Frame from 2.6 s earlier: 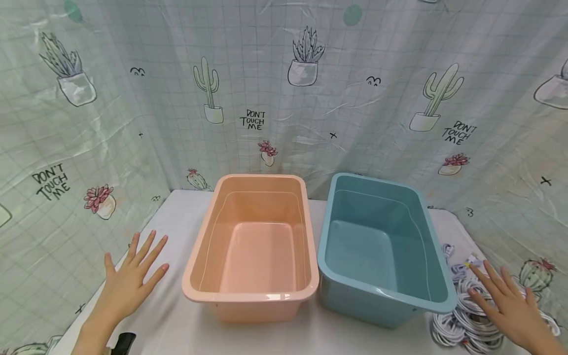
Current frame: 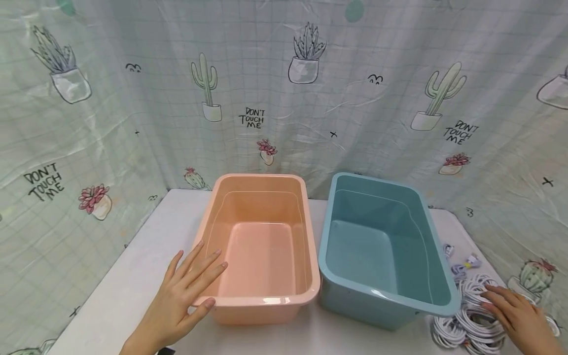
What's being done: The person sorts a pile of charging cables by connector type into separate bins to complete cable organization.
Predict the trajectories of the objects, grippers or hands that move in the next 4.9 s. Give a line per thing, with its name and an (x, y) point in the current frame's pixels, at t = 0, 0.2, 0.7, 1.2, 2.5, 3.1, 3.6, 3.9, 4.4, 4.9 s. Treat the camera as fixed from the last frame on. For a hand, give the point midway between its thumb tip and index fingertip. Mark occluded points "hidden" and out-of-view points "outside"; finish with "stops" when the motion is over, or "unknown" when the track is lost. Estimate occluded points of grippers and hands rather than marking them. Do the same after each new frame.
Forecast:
small coiled white cable: (497, 293) (499, 294) (499, 287) (495, 277) (455, 221) (407, 224) (385, 238) (381, 238) (368, 266) (368, 266)
right hand: (479, 299) (486, 294) (486, 286) (484, 274) (449, 237) (405, 238) (388, 249) (385, 249) (385, 249) (406, 242)

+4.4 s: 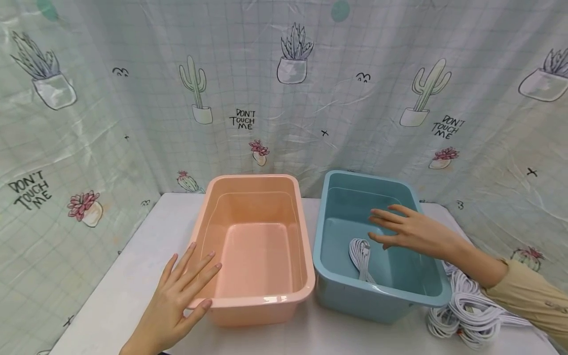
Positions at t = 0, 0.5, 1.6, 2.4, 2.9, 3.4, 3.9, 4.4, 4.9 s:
long coiled white cable: (486, 315) (486, 315) (486, 315) (486, 315) (486, 315) (486, 315) (497, 310) (497, 308) (495, 305)
right hand: (377, 244) (397, 236) (457, 257) (474, 288) (476, 302) (470, 307) (467, 317) (463, 317) (458, 307)

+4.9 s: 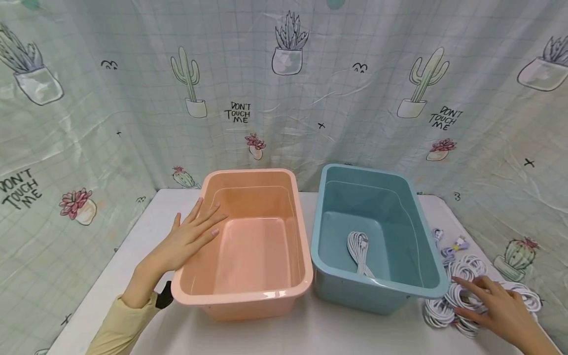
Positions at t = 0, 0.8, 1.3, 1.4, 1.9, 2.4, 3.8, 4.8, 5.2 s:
long coiled white cable: (493, 298) (495, 297) (499, 293) (499, 291) (498, 272) (495, 245) (428, 197) (377, 214) (372, 216)
right hand: (455, 297) (452, 298) (450, 291) (449, 290) (446, 276) (441, 256) (389, 226) (362, 252) (358, 255)

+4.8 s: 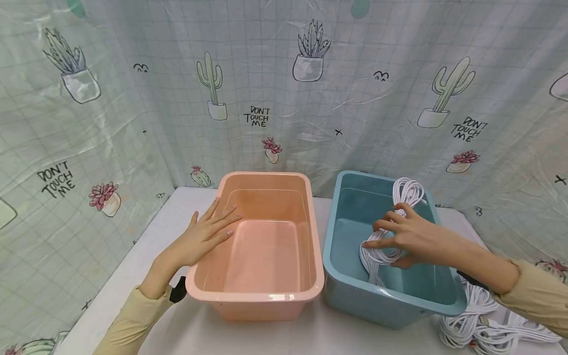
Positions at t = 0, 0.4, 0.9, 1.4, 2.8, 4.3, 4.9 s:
long coiled white cable: (393, 223) (388, 224) (366, 250) stops
right hand: (377, 260) (372, 263) (380, 257) (403, 245) (475, 257) (460, 307) (453, 312)

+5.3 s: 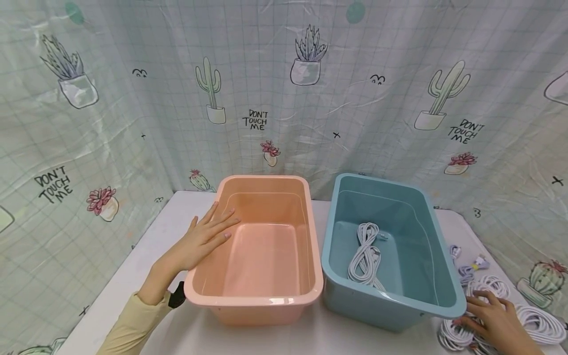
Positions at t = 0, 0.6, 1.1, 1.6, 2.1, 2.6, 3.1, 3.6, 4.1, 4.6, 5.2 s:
thick coiled white cable: (462, 326) (468, 316) (471, 308) (478, 300) (489, 285) (497, 264) (507, 245) (496, 226) (455, 219) (418, 220) (392, 227)
right hand: (455, 315) (463, 312) (465, 305) (468, 298) (480, 285) (482, 261) (511, 239) (495, 220) (452, 219) (415, 226) (387, 232)

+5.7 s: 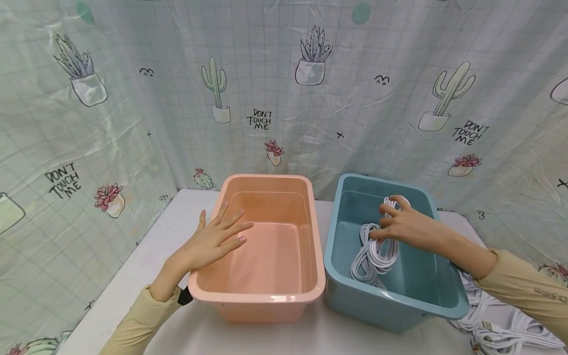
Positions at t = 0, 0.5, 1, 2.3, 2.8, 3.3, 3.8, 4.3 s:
thick coiled white cable: (386, 235) (385, 232) (344, 241) stops
right hand: (380, 240) (378, 236) (377, 236) (417, 232) (450, 231) (480, 241) unknown

